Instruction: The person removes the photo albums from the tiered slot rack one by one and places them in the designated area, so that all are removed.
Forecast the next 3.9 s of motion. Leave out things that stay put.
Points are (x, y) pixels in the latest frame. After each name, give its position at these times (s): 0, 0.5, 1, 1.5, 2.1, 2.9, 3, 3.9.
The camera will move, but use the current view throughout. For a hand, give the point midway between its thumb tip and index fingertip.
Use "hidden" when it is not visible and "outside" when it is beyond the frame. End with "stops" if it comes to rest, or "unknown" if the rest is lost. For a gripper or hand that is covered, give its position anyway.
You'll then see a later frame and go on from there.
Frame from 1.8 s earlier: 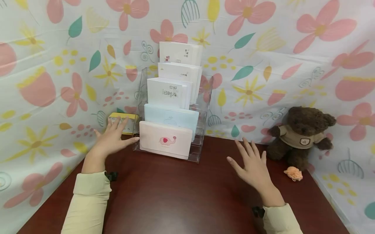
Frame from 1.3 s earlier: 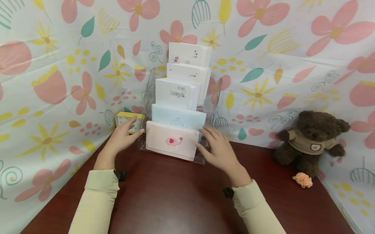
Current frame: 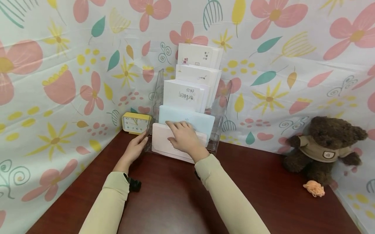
pink elephant photo albums: (178, 143) (177, 145) (176, 150) (177, 151) (179, 137) (191, 133) (196, 133) (240, 145)
right hand: (172, 130) (166, 138) (168, 144) (170, 146) (182, 130) (203, 128) (209, 129) (262, 136)

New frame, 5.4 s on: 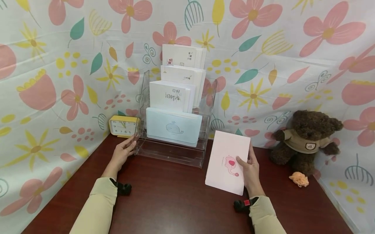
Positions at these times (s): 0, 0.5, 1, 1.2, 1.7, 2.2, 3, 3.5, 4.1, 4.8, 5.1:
pink elephant photo albums: (227, 162) (229, 162) (227, 162) (227, 161) (224, 162) (223, 159) (224, 159) (223, 159) (222, 160) (221, 160) (219, 160)
right hand: (249, 149) (250, 148) (246, 148) (245, 147) (242, 148) (239, 148) (239, 149) (238, 151) (239, 152) (239, 148) (240, 145)

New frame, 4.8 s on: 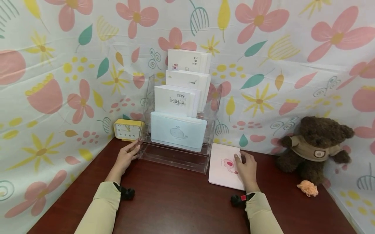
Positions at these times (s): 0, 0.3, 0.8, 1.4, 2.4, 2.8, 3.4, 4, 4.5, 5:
light blue whale photo albums: (178, 132) (178, 132) (178, 132) (178, 132) (177, 132) (176, 135) (174, 140) (173, 142) (169, 135) (172, 133)
right hand: (244, 154) (246, 150) (239, 140) (192, 125) (172, 124) (166, 132) (168, 139) (169, 139) (173, 135) (186, 135)

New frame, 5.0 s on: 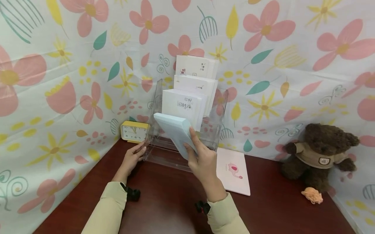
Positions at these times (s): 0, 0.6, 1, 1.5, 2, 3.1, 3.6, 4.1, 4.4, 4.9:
light blue whale photo albums: (180, 135) (191, 137) (202, 138) (223, 143) (238, 145) (275, 166) (276, 171) (279, 182) (278, 182) (273, 180)
right hand: (193, 137) (207, 138) (217, 140) (239, 146) (254, 148) (298, 158) (300, 162) (303, 172) (302, 177) (295, 173)

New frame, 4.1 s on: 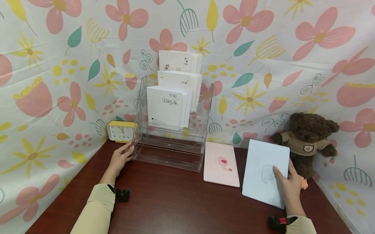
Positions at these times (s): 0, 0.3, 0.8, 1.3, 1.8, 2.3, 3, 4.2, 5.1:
light blue whale photo albums: (266, 172) (265, 172) (261, 170) (260, 170) (259, 170) (258, 170) (258, 171) (258, 172) (251, 170)
right hand: (289, 161) (287, 166) (282, 163) (277, 163) (274, 164) (273, 165) (274, 167) (274, 168) (282, 160)

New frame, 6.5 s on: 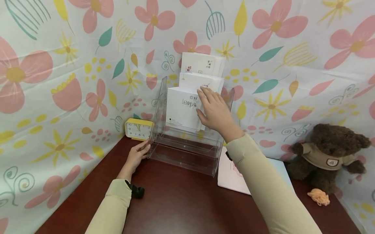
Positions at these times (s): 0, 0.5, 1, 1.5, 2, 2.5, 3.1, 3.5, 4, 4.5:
white photo albums with black Chinese lettering: (187, 110) (187, 112) (186, 117) (184, 121) (181, 126) (183, 125) (179, 128) (180, 134) (184, 139) (187, 141)
right hand: (204, 101) (202, 105) (193, 116) (188, 122) (185, 125) (188, 125) (187, 131) (195, 142) (202, 145) (208, 148)

